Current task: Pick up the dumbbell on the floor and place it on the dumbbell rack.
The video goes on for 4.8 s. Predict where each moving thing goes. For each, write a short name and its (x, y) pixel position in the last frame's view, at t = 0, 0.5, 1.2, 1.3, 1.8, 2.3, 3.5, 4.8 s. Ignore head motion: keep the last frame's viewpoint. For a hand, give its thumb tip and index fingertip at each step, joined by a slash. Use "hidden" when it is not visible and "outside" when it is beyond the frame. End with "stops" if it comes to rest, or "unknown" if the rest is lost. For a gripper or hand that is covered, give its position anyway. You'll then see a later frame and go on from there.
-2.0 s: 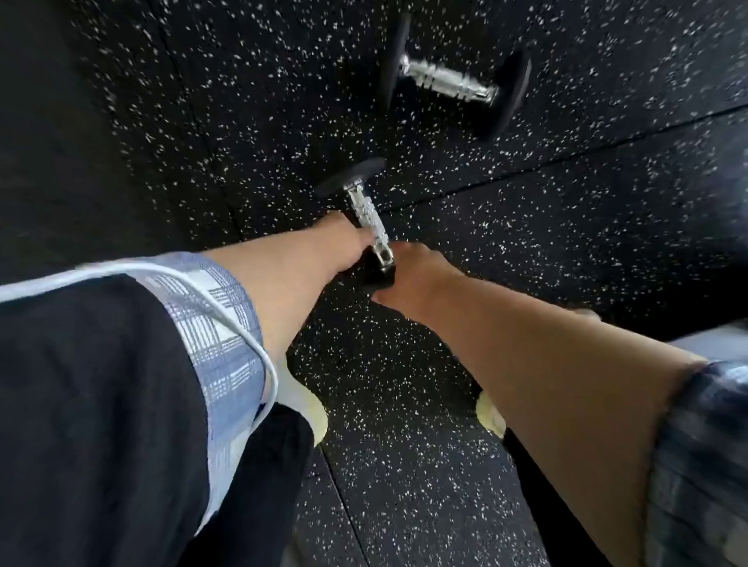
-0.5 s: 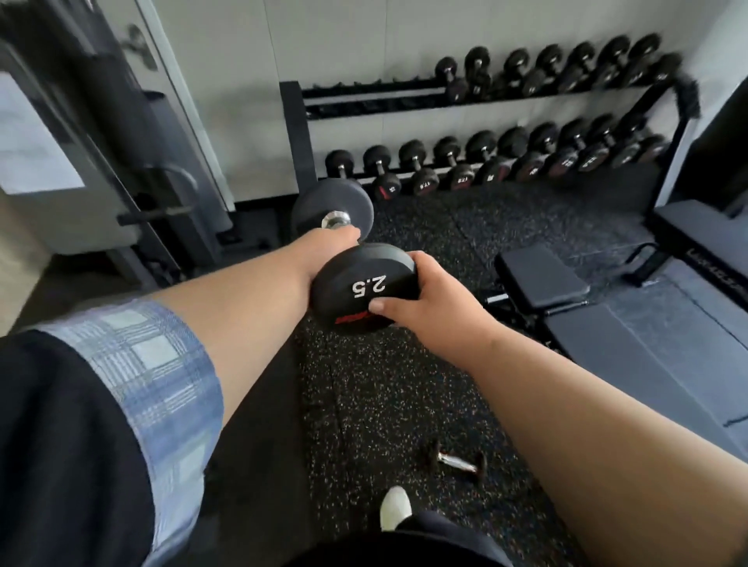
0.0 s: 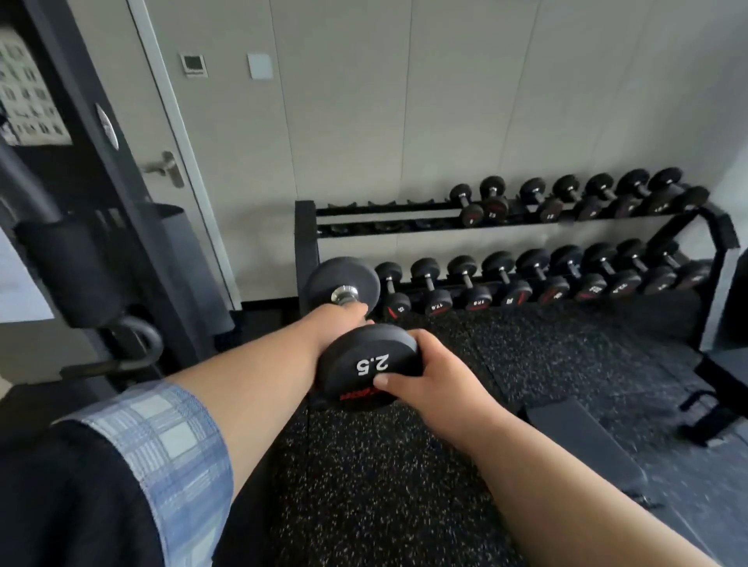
black 2.5 dumbbell: (354, 325) (354, 219) (366, 174) (369, 170) (356, 168) (347, 184) (345, 185) (350, 192)
left hand: (359, 304)/(362, 320) (367, 223)/(371, 239) (377, 180)/(373, 197) (378, 175)/(377, 196) (365, 173)/(361, 184) (354, 189)/(353, 200) (347, 195)/(346, 193) (377, 181)/(378, 180)
right hand: (376, 379)/(387, 345) (371, 258)/(374, 238) (372, 197)/(374, 184) (373, 192)/(372, 179) (364, 189)/(360, 181) (355, 201)/(347, 192) (351, 207)/(350, 201) (383, 178)/(393, 178)

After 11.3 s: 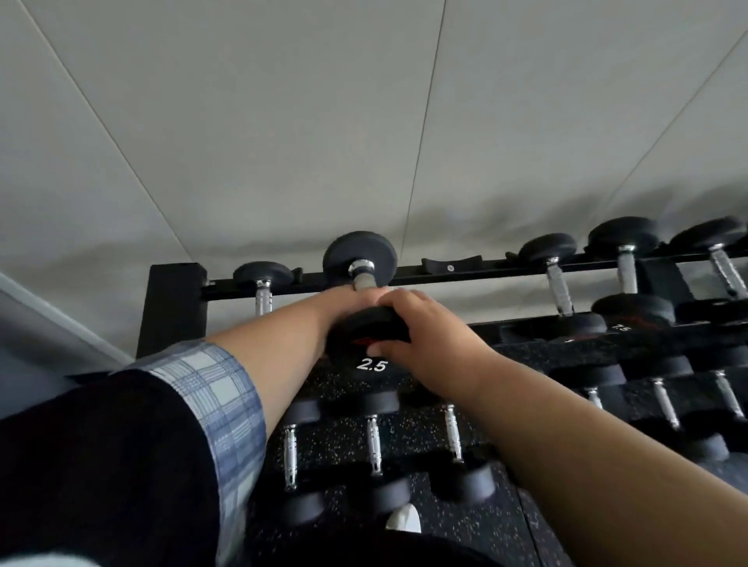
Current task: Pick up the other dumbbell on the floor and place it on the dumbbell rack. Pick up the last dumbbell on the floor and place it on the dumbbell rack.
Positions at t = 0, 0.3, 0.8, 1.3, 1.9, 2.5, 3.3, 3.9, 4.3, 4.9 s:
black 2.5 dumbbell: (366, 295) (377, 273) (371, 286) (369, 300) (378, 296) stops
left hand: (385, 297)/(385, 306) (390, 278)/(392, 280) (383, 291)/(384, 294) (357, 330)/(364, 334) (413, 283)/(409, 266) (620, 484)/(641, 449) outside outside outside outside
right hand: (370, 349)/(374, 306) (386, 315)/(377, 287) (373, 323)/(360, 305) (375, 348)/(357, 328) (454, 279)/(461, 264) outside outside outside outside outside

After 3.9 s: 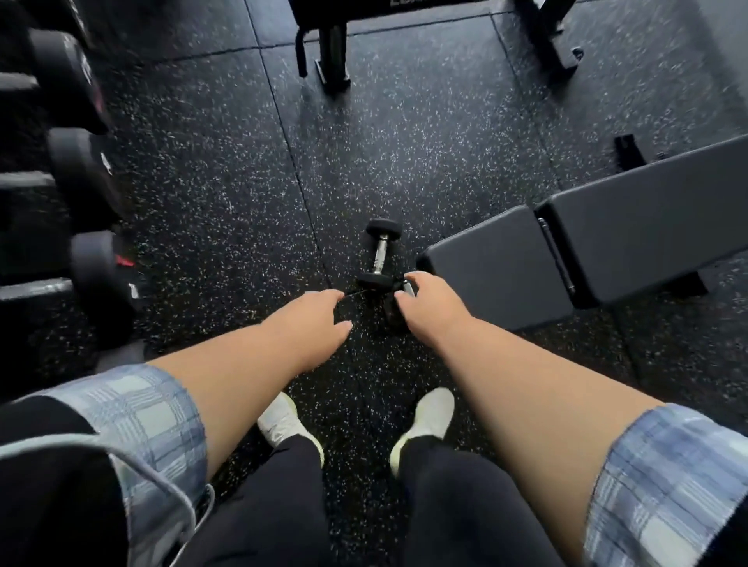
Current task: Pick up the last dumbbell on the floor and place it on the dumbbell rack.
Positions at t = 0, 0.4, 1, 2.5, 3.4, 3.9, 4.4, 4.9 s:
black 5 dumbbell: (380, 254) (380, 254) (379, 248) outside hidden hidden outside outside
left hand: (349, 320)/(341, 290) (355, 281)/(353, 269) (364, 284)/(367, 275) unknown
right hand: (399, 292)/(403, 277) (375, 258)/(378, 255) (373, 247)/(373, 253) outside unknown

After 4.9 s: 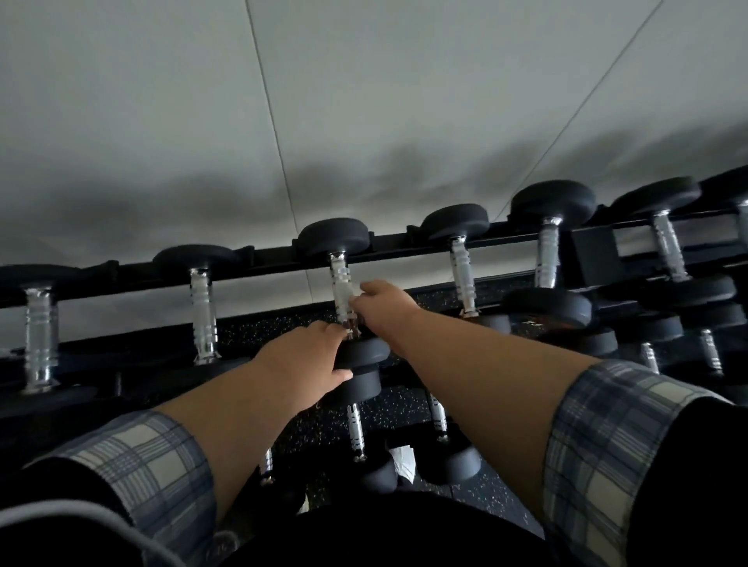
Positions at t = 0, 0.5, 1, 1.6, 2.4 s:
black 7.5 dumbbell: (549, 251) (549, 251) (550, 250) (567, 248) (572, 251)
left hand: (354, 367)/(347, 327) (470, 354)/(470, 312) (552, 320)/(564, 284) (589, 310)/(585, 281) (597, 326)/(585, 284)
right hand: (353, 298)/(358, 282) (568, 304)/(550, 314) (575, 333)/(572, 289) (606, 313)/(596, 293) (612, 320)/(594, 291)

